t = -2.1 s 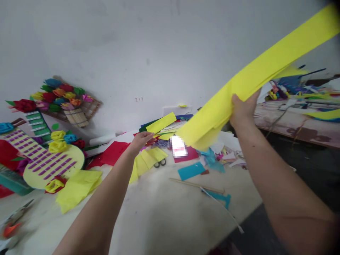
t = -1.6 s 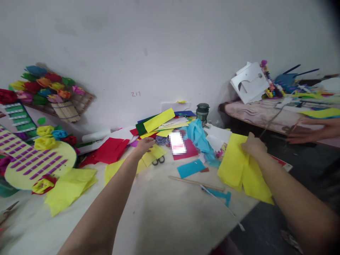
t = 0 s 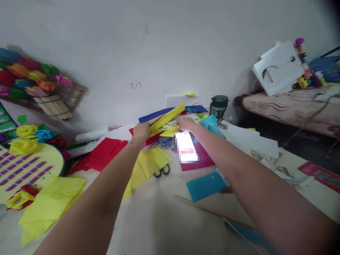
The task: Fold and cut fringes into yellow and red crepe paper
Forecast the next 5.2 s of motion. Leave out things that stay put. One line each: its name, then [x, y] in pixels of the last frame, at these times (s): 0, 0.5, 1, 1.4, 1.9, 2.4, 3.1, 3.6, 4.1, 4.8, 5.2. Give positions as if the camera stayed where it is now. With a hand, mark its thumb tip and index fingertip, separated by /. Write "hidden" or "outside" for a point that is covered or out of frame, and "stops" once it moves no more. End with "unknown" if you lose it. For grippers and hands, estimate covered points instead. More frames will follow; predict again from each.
folded dark green crepe paper: [152, 120] [162, 116] [160, 125] [153, 131] stops
strip of overlapping yellow crepe pieces: [146, 166] [146, 166] [146, 166] [146, 166] [146, 166] [130, 173] [130, 176] [130, 177] [136, 173] stops
left hand: [151, 131]/[149, 126] [145, 128]/[147, 121] [159, 139]/[157, 129] [140, 137]/[137, 127] unknown
right hand: [179, 129]/[178, 125] [174, 123]/[173, 123] unknown

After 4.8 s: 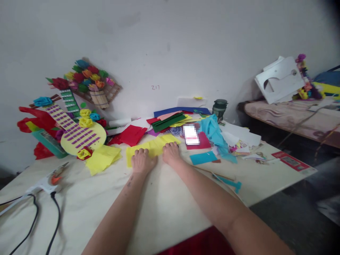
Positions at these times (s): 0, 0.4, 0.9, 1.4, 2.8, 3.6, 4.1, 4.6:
yellow crepe paper square: hidden [135, 153] [129, 146] hidden [106, 154] [105, 157] hidden hidden
yellow crepe paper square: hidden hidden hidden hidden hidden hidden [136, 158] [128, 153]
left hand: [155, 155]/[149, 154] [147, 157]/[147, 156] [126, 148]/[126, 153] unknown
right hand: [165, 152]/[165, 149] [165, 152]/[165, 150] [168, 150]/[167, 148] [170, 151]/[169, 148] [159, 156]/[158, 152] [159, 155]/[158, 153] [158, 155]/[157, 149] [161, 153]/[158, 150]

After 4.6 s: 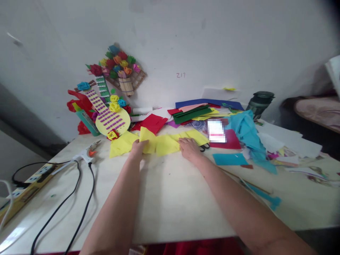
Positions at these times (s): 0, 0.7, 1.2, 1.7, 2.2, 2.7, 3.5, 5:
yellow crepe paper square: [148, 140] [156, 138] [165, 147] [166, 142] [170, 136] [171, 138] [172, 136] [164, 144]
left hand: [149, 140]/[146, 140] [157, 140]/[156, 133] [163, 142]/[159, 132] [160, 139]/[156, 140] [157, 143]/[152, 145] [155, 145]/[156, 137] [156, 147]/[156, 137] [156, 143]/[158, 138]
right hand: [180, 146]/[177, 142] [174, 142]/[174, 138] [171, 138]/[173, 140] [172, 138]/[175, 141] [179, 135]/[181, 138] [179, 137]/[182, 140] [181, 135]/[183, 139] [173, 141]/[175, 144]

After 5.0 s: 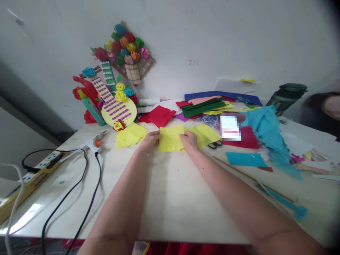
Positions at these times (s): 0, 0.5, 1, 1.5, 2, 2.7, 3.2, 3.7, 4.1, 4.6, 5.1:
strip of overlapping yellow crepe pieces: [187, 137] [187, 137] [187, 137] [187, 137] [187, 137] [187, 136] [182, 139] [181, 139] [179, 139] [182, 140] [181, 140]
left hand: [164, 136]/[166, 132] [164, 140]/[167, 133] [163, 138]/[167, 132] [165, 140]/[166, 131] [165, 139]/[160, 126] stops
right hand: [182, 135]/[184, 139] [183, 137]/[179, 129] [181, 138]/[177, 135] [180, 138]/[175, 137] [179, 139]/[175, 139] [177, 137]/[175, 130] [187, 134]/[186, 134] [185, 138]/[184, 137] [182, 138]/[180, 132] [188, 134]/[186, 134] [185, 136]/[184, 138]

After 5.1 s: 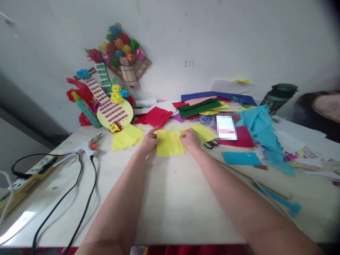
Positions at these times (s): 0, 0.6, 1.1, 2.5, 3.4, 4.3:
strip of overlapping yellow crepe pieces: [178, 141] [178, 141] [178, 140] [175, 140] [185, 137] [186, 137]
left hand: [161, 142]/[158, 127] [161, 140]/[157, 128] [161, 140]/[157, 128] [159, 140]/[156, 131] [162, 141]/[158, 143] [162, 139]/[161, 140]
right hand: [182, 136]/[181, 138] [183, 137]/[181, 139] [181, 136]/[181, 138] [176, 135]/[176, 131] [164, 148]/[165, 137] [165, 146]/[165, 137]

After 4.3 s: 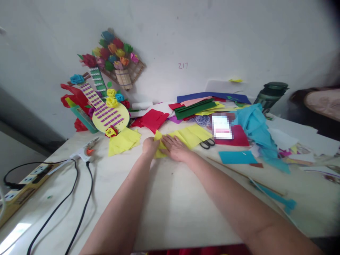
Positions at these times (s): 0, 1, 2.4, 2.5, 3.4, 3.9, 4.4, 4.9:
strip of overlapping yellow crepe pieces: [182, 138] [179, 137] [180, 135] [180, 135] [181, 135] [177, 137] [176, 136] [172, 131]
left hand: [159, 142]/[158, 143] [152, 140]/[152, 140] [162, 139]/[155, 141] [162, 139]/[156, 140] [162, 138]/[158, 139] [160, 136]/[156, 137] [159, 136]/[156, 136] [155, 133]/[153, 136]
right hand: [162, 149]/[161, 139] [162, 148]/[162, 139] [161, 148]/[163, 138] [161, 148]/[163, 138] [163, 149]/[167, 137] [193, 127]/[195, 127] [198, 133]/[199, 132] [200, 129]/[199, 127]

